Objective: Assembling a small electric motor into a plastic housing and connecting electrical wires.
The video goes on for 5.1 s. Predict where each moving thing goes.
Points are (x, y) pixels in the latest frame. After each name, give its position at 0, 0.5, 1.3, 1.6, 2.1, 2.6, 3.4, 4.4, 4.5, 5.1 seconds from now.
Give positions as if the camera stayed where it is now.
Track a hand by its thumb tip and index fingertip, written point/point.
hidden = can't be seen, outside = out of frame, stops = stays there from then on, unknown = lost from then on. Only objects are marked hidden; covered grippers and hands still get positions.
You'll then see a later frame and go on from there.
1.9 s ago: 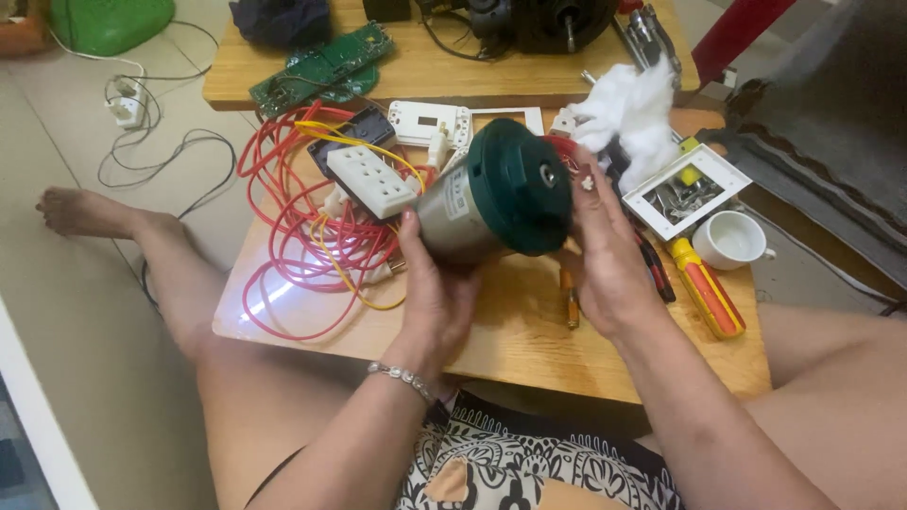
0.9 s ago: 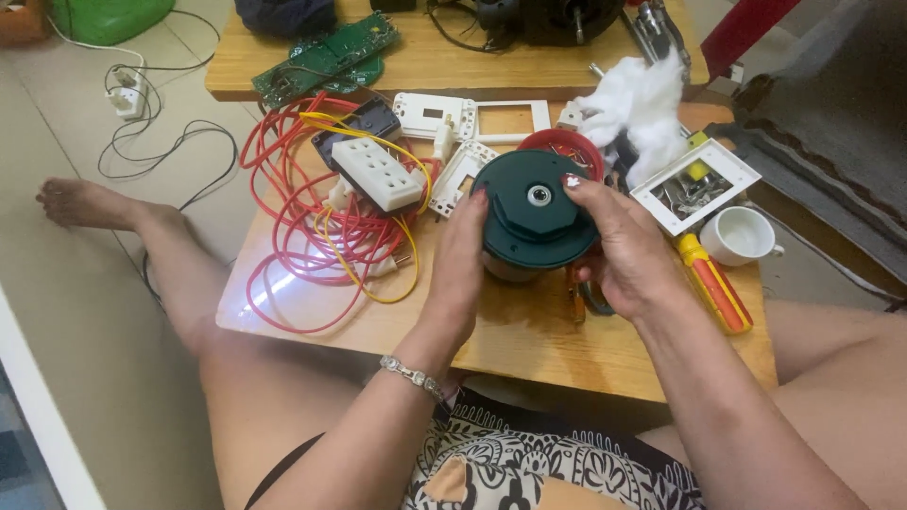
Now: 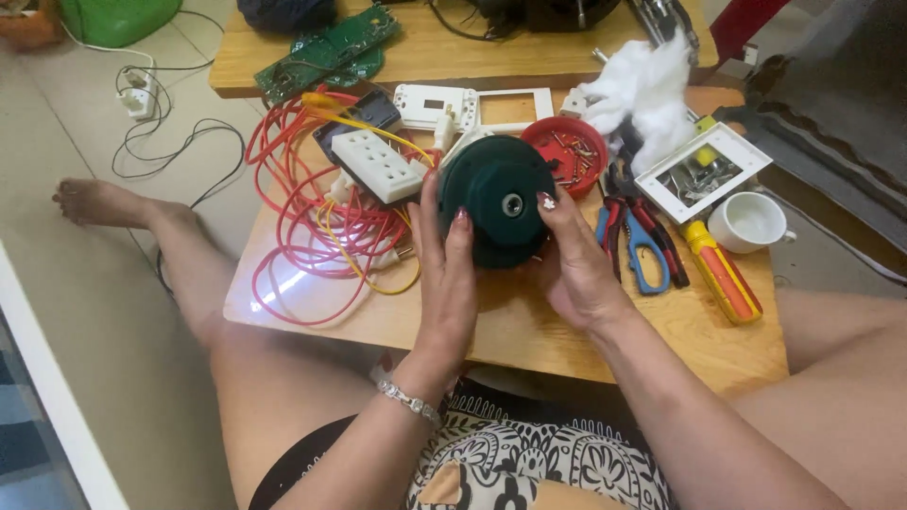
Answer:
metal motor cylinder with dark green cap: (495, 201) (495, 209) (493, 209) (479, 190) (472, 190) (480, 212) (479, 199) (462, 180) (462, 182) (463, 188)
round red dish of screws: (565, 154) (567, 155) (549, 204) stops
left hand: (461, 202)/(433, 163) (460, 213)/(448, 162) (451, 207)/(445, 165) (428, 171)/(424, 154) (506, 192)/(431, 154) (517, 257)/(454, 174) (511, 224)/(434, 162) (474, 168)/(416, 171) (473, 169)/(415, 174) (474, 172)/(417, 184)
right hand: (541, 193)/(532, 167) (557, 214)/(554, 189) (585, 184)/(573, 177) (520, 193)/(514, 168) (511, 196)/(512, 169) (610, 202)/(609, 194) (571, 223)/(568, 221) (593, 206)/(589, 203) (594, 210)/(591, 206) (589, 220)/(591, 215)

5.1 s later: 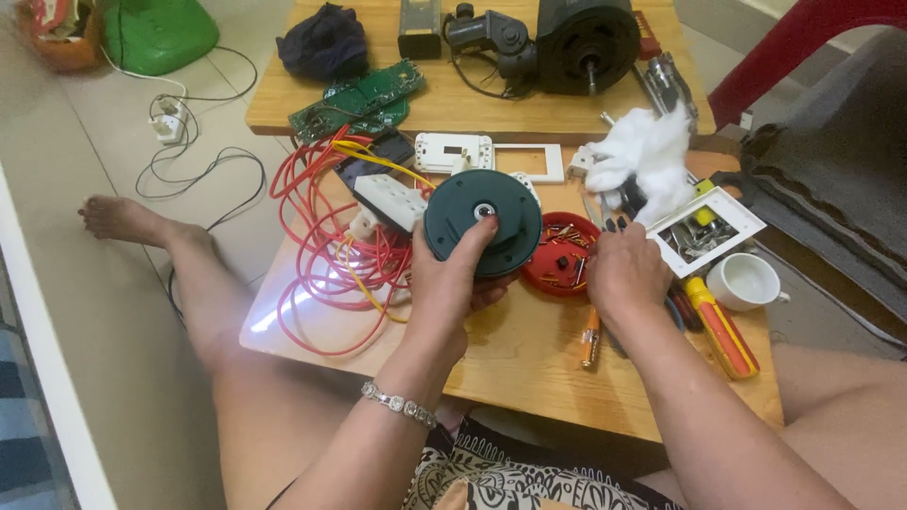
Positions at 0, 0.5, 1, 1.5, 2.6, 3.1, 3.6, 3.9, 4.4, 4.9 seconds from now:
metal motor cylinder with dark green cap: (482, 224) (484, 233) (499, 241) (529, 260) (517, 255) (512, 253) (482, 234) stops
small metal screw: hidden hidden (585, 204) (542, 208) (524, 203) (534, 185) (599, 248) hidden hidden hidden
left hand: (495, 211)/(437, 217) (498, 221)/(437, 225) (533, 226)/(458, 212) (545, 260)/(486, 216) (533, 253)/(478, 218) (528, 248)/(472, 222) (487, 214)/(443, 221) (486, 211)/(446, 219) stops
right hand: (597, 260)/(598, 255) (600, 258)/(598, 262) (582, 208)/(581, 204) (546, 208)/(545, 207) (539, 196)/(538, 199) (533, 179)/(542, 185) (601, 256)/(602, 255) (601, 244)/(582, 227) (599, 235)/(582, 225) (605, 241)/(589, 234)

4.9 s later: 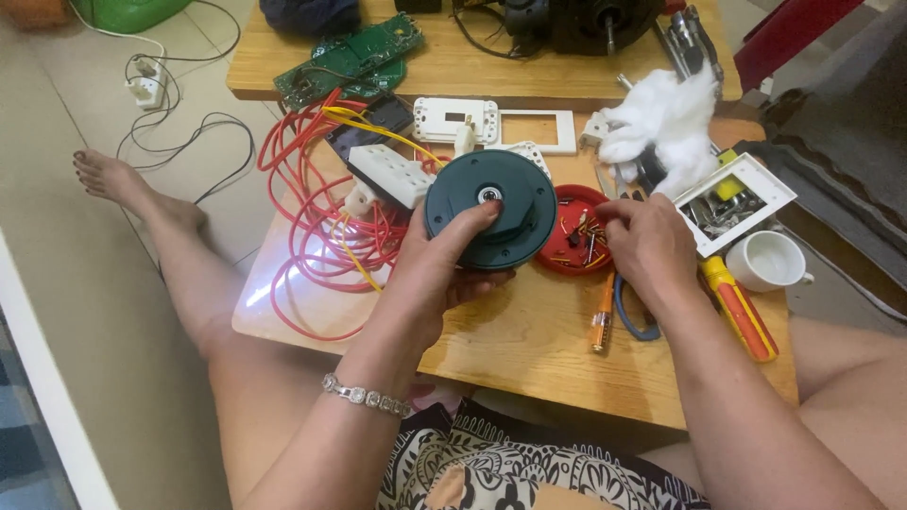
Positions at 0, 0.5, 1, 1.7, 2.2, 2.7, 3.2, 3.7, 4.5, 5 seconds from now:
right hand: (618, 222)/(600, 214) (623, 224)/(605, 224) (627, 239)/(609, 239) (632, 254)/(606, 256) (640, 252)/(604, 255) (643, 252)/(608, 241) (598, 267)/(576, 267) (626, 264)/(599, 263) (629, 261)/(608, 242) (627, 257)/(608, 243)

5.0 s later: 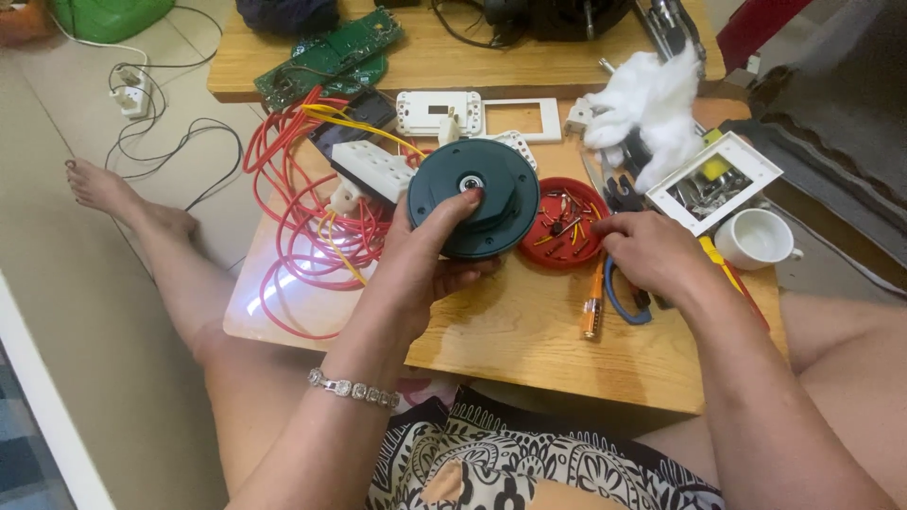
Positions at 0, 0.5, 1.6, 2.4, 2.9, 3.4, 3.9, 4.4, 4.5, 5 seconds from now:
metal motor cylinder with dark green cap: (472, 200) (473, 199) (474, 199) (475, 201) (483, 207) (493, 215) (495, 217) (492, 220) stops
small metal screw: hidden hidden hidden (585, 214) (578, 156) (494, 156) (487, 164) stops
left hand: (473, 180)/(432, 187) (474, 180)/(434, 187) (477, 182)/(434, 188) (479, 183)/(438, 189) (494, 195)/(441, 188) (503, 209)/(450, 193) (501, 212)/(456, 198) (498, 218)/(453, 201) (497, 217)/(452, 200) (494, 222)/(446, 203)
right hand: (615, 243)/(597, 230) (613, 239)/(593, 219) (615, 228)/(593, 213) (595, 220)/(592, 215) (583, 162)/(586, 164) (502, 152)/(509, 157) (494, 160)/(505, 162) (497, 165)/(503, 163) stops

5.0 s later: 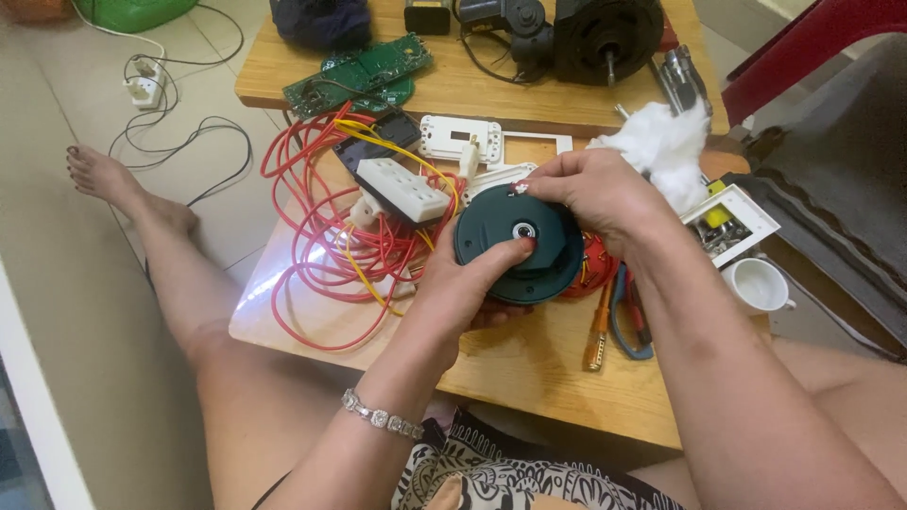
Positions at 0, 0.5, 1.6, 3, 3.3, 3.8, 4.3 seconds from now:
left hand: (527, 244)/(471, 220) (530, 242)/(477, 220) (533, 227)/(472, 217) stops
right hand: (528, 191)/(532, 187) (521, 185)/(529, 184) (582, 224)/(580, 226) (566, 241)/(572, 223) (574, 239)/(574, 218) (581, 227)/(584, 225) (581, 222)/(585, 220)

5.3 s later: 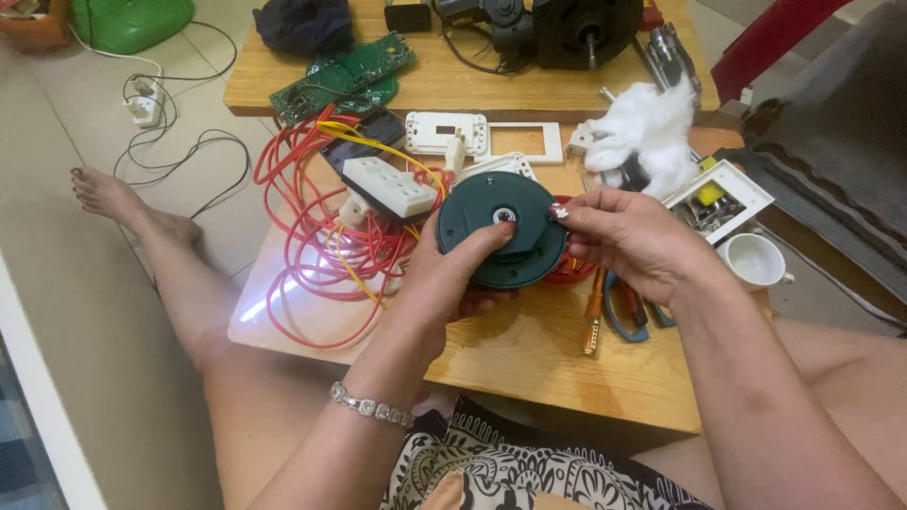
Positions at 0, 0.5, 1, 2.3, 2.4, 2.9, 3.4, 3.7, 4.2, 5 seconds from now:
small metal screw: (490, 180) (491, 180) (488, 180) (491, 179) (491, 180) (462, 203) (460, 200) (464, 202) (454, 205) (451, 206)
small metal screw: (550, 215) (553, 218) (553, 221) (551, 217) (551, 218) (539, 203) (534, 195) (534, 192) (526, 194) (523, 189)
left hand: (509, 214)/(453, 213) (509, 222)/(455, 212) (508, 226)/(454, 216) (507, 215)/(452, 213) (512, 216)/(455, 208) (523, 234)/(456, 209) (511, 214)/(460, 203) (528, 215)/(473, 183) (513, 216)/(464, 187) (507, 210)/(459, 185)
right hand: (559, 209)/(565, 211) (509, 156)/(521, 177) (489, 177)/(502, 177) (553, 213)/(548, 195) (549, 214)/(547, 194) (555, 195)/(548, 203) (571, 205)/(545, 181) (571, 207)/(531, 185) (566, 207)/(531, 176) (566, 202)/(524, 174)

